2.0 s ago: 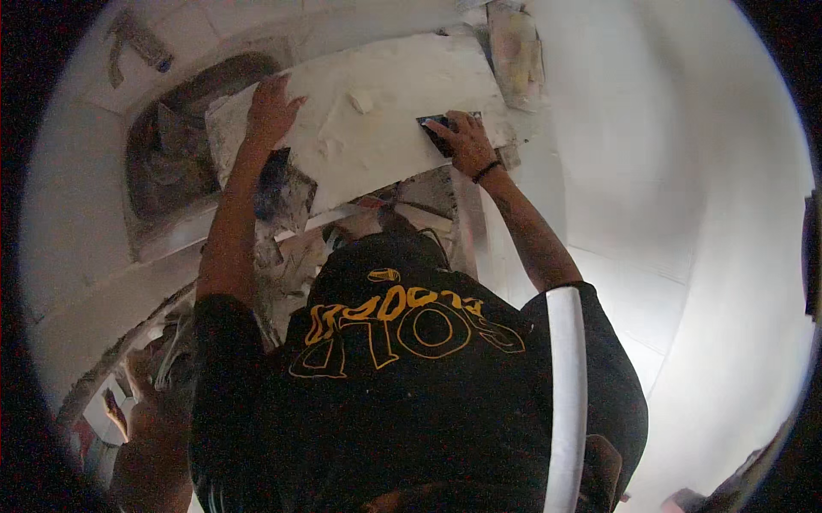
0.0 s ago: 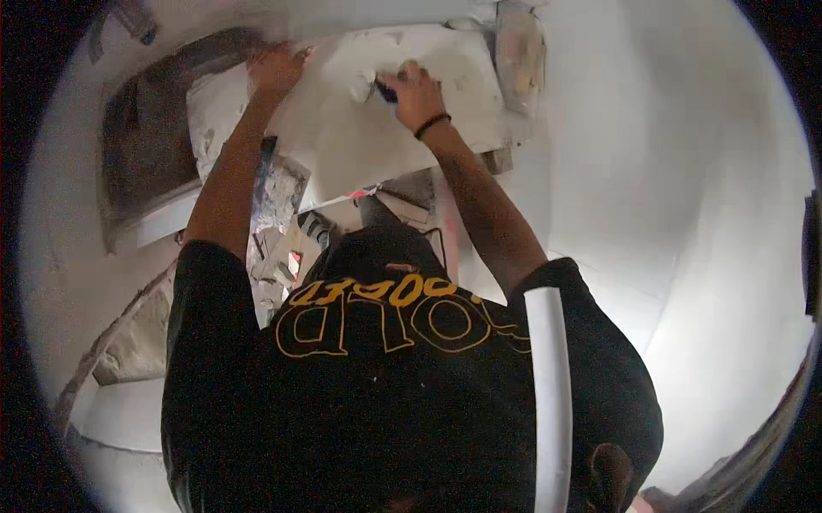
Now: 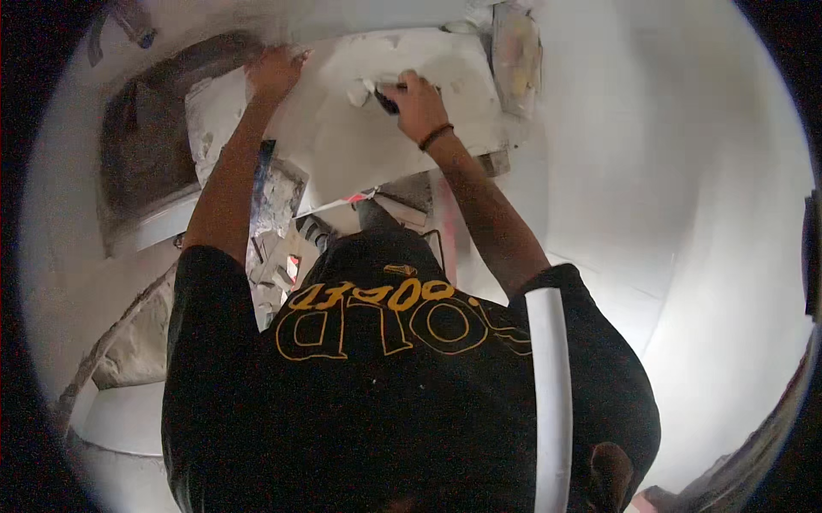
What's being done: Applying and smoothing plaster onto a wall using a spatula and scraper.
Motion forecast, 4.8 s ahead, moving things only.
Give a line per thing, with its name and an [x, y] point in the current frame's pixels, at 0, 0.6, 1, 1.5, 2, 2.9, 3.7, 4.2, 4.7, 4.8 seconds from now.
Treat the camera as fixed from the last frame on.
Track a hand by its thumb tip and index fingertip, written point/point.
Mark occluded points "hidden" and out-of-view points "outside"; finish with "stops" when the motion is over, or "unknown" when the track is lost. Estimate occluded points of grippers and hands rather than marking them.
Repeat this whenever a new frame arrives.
plaster-smeared blue steel scraper: [388, 97] [423, 113] [406, 109] [464, 113] [448, 81] [390, 95] [431, 56] [347, 71] [344, 46] [337, 48]
dark blue steel scraper: [262, 176] [262, 176] [262, 176] [262, 176] [262, 176] [262, 176] [262, 176] [245, 169] [202, 188] [182, 190]
left hand: [305, 56]/[287, 43] [293, 66]/[282, 52] [286, 66]/[275, 53] [291, 68]/[280, 52] [287, 74]/[274, 58] [298, 67]/[287, 51] [231, 134]/[208, 123] [241, 190]/[208, 191] [180, 191]/[170, 201] [162, 197]/[154, 207]
right hand: [405, 106]/[388, 89] [452, 114]/[443, 117] [417, 100]/[427, 101] [470, 107]/[493, 109] [447, 74]/[468, 57] [391, 88]/[401, 62] [422, 48]/[430, 26] [334, 69]/[329, 37] [325, 47]/[331, 15] [312, 53]/[316, 20]

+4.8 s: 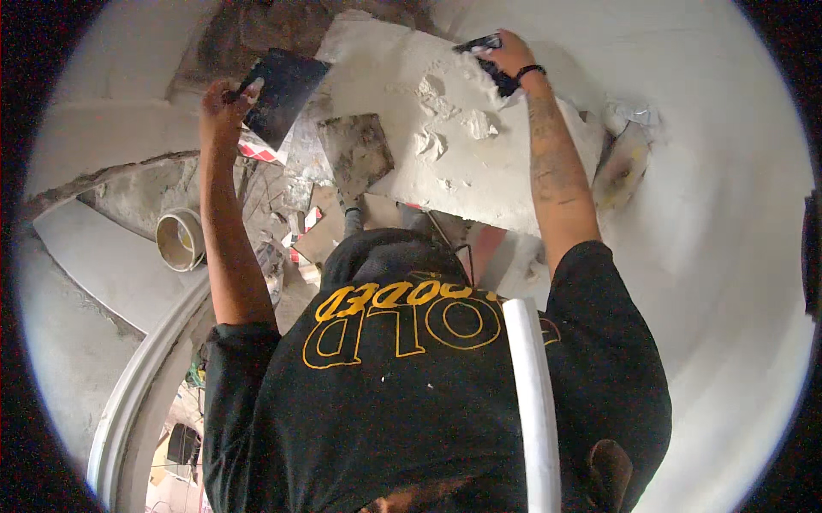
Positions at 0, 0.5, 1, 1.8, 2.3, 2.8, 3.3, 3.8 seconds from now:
plaster-smeared blue steel scraper: [491, 67] [436, 75] [486, 74] [509, 136] [470, 119] [448, 106] [457, 71] [479, 60]
dark blue steel scraper: [281, 96] [246, 83] [242, 95] [228, 105] stops
gray crusted metal scraper: [356, 153] [356, 153] [356, 153] [359, 151] [350, 138] [310, 109] [264, 158] [253, 191]
clump of white plaster scraps: [438, 123] [421, 120] [418, 126] [418, 126] [439, 130] [425, 110] [420, 104] [420, 104]
left hand: [258, 88]/[243, 91] [233, 98]/[223, 104] [227, 104]/[211, 109] [333, 143]/[315, 115] [317, 130]/[320, 121] [272, 128]/[273, 116] [249, 184]/[244, 179] [249, 217]/[243, 212]
right hand: [468, 56]/[488, 30] [438, 67]/[444, 39] [476, 63]/[492, 37] [509, 122]/[542, 118] [477, 108]/[512, 103] [461, 95]/[491, 81] [447, 61]/[469, 44] [472, 48]/[492, 26]

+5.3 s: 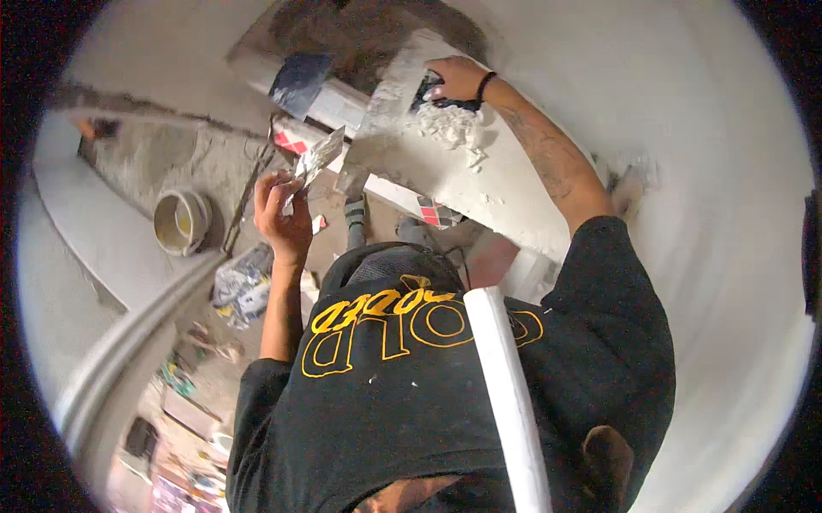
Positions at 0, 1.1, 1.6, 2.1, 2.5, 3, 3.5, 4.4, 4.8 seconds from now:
plaster-smeared blue steel scraper: [437, 95] [528, 213] [507, 210] [481, 172] [545, 211] [513, 178] [486, 125] [487, 127] [452, 120]
gray crusted metal scraper: [319, 156] [351, 121] [406, 106] [354, 91] [296, 114] [504, 88] [561, 92] [565, 195] [565, 195]
clump of white plaster scraps: [450, 126] [441, 134] [441, 134] [441, 134] [441, 134] [441, 134] [441, 134] [441, 134] [414, 130]
left hand: [299, 189]/[299, 182] [328, 141]/[330, 137] [384, 120]/[386, 111] [325, 113]/[325, 98] [264, 134]/[265, 124] [488, 88]/[497, 83] [556, 94]/[571, 93] [355, 143]/[340, 113] [337, 125]/[335, 112]
right hand: [435, 92]/[427, 62] [541, 206]/[558, 213] [510, 198]/[525, 206] [493, 164]/[509, 173] [551, 195]/[561, 209] [529, 167]/[540, 176] [500, 123]/[510, 123] [490, 121]/[516, 102] [450, 120]/[475, 93]

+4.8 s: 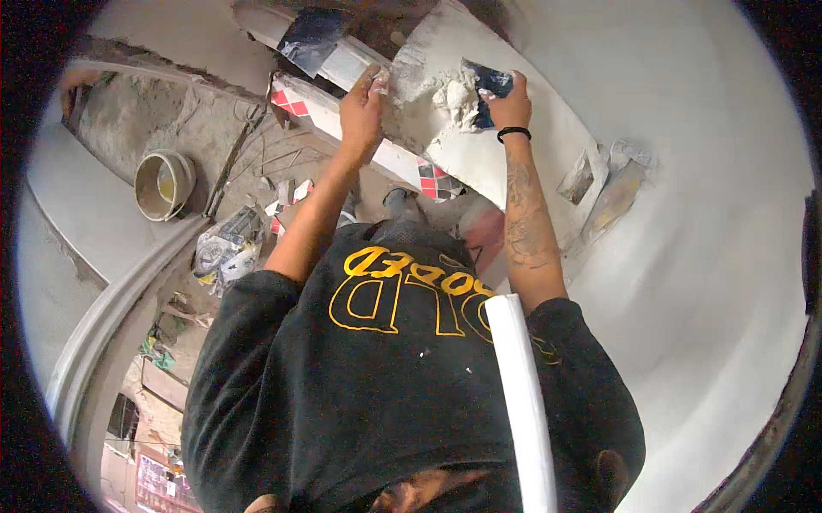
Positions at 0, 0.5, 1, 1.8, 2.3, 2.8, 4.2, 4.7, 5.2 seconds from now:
plaster-smeared blue steel scraper: [487, 95] [430, 78] [424, 80] [238, 294] [202, 407] [177, 396] [198, 384] [275, 409] [302, 374]
clump of white plaster scraps: [456, 100] [410, 70] [390, 80] [226, 315] [202, 411] [180, 402] hidden hidden hidden
left hand: [381, 84]/[376, 70] [422, 74]/[400, 47] [403, 71]/[398, 65] [226, 292]/[225, 285] [200, 404]/[197, 401] [176, 400]/[177, 397] [121, 322]/[119, 317] [177, 307]/[177, 299] [226, 294]/[229, 286]
right hand: [485, 94]/[513, 74] [433, 83]/[465, 67] [428, 95]/[420, 74] [231, 293]/[224, 292] [204, 406]/[205, 407] [178, 396]/[179, 397] [205, 393]/[200, 385] [268, 414]/[272, 410] [322, 384]/[323, 376]

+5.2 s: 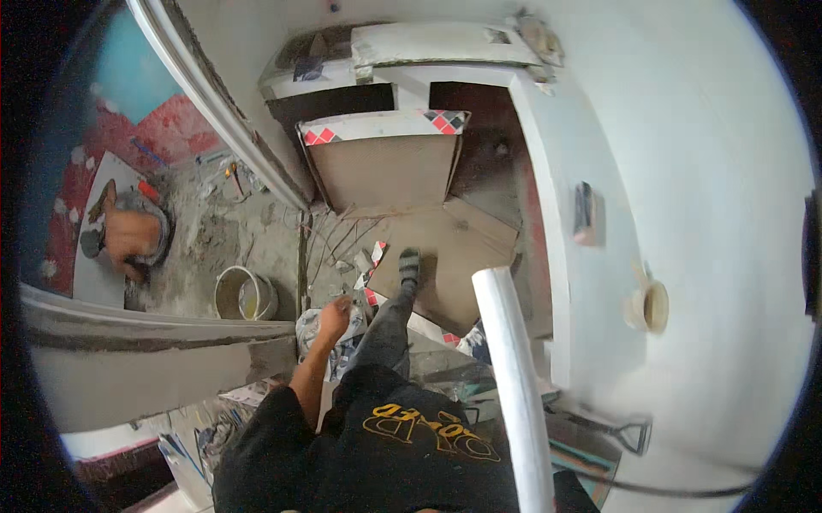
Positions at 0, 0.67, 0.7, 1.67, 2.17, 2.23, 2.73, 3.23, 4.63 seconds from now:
plaster-smeared blue steel scraper: [475, 344] [424, 83] [419, 82] [302, 152] [297, 102] [295, 102] [288, 153] [273, 166] [325, 47]
dark blue steel scraper: [308, 69] [308, 69] [308, 69] [308, 69] [308, 69] [308, 69] [308, 69] [296, 94] [428, 18]
gray crusted metal scraper: [497, 36] [497, 36] [497, 36] [497, 47] [386, 35] [366, 42] [284, 75] [280, 90] hidden
left hand: [348, 307]/[349, 300] [409, 97]/[413, 94] [401, 95]/[406, 90] [304, 164]/[300, 161] [286, 111]/[285, 111] [282, 110]/[281, 110] [278, 162]/[274, 162] [264, 174]/[259, 173] [317, 45]/[325, 44]
right hand: [505, 338]/[500, 329] [452, 98]/[448, 95] [457, 95]/[451, 91] [510, 38]/[504, 36] [390, 24]/[385, 31] [377, 30]/[372, 35] [290, 68]/[289, 69] [294, 88]/[297, 87] [439, 16]/[442, 12]

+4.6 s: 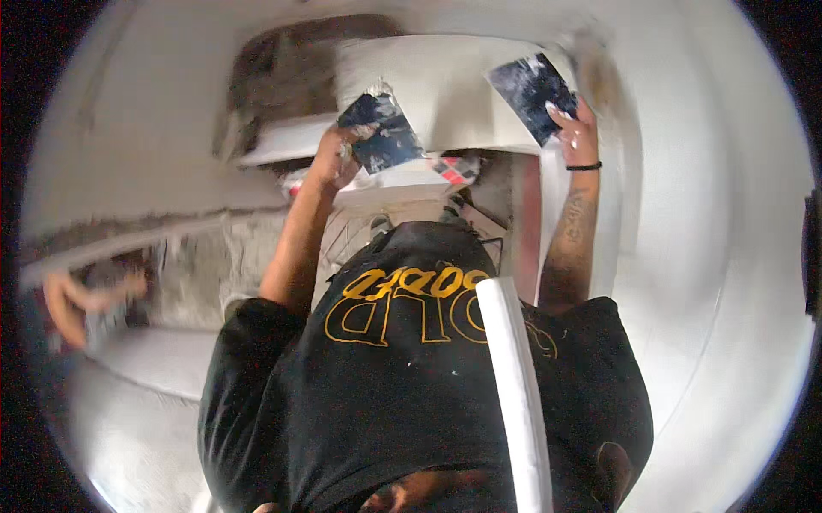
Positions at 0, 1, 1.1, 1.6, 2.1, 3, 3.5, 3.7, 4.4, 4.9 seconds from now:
plaster-smeared blue steel scraper: [380, 131] [451, 99] [448, 96] [311, 112] [233, 135] [229, 105] [208, 125] [198, 140] [221, 177] [243, 229]
dark blue steel scraper: [533, 97] [497, 112] [475, 102] [311, 118] [252, 76] [234, 66] [212, 125] [260, 84] [267, 176] [242, 182]
left hand: [369, 130]/[378, 117] [460, 108]/[452, 78] [459, 119]/[459, 83] [329, 126]/[326, 91] [222, 139]/[224, 135] [222, 107]/[219, 103] [219, 137]/[210, 126] [205, 162]/[192, 148] [194, 211]/[214, 173] [235, 240]/[231, 222]
right hand: [551, 110]/[555, 95] [514, 140]/[509, 113] [486, 145]/[480, 108] [344, 141]/[322, 112] [273, 62]/[277, 51] [278, 46]/[270, 33] [247, 115]/[246, 101] [283, 81]/[284, 74] [289, 151]/[284, 140] [259, 164]/[256, 147]

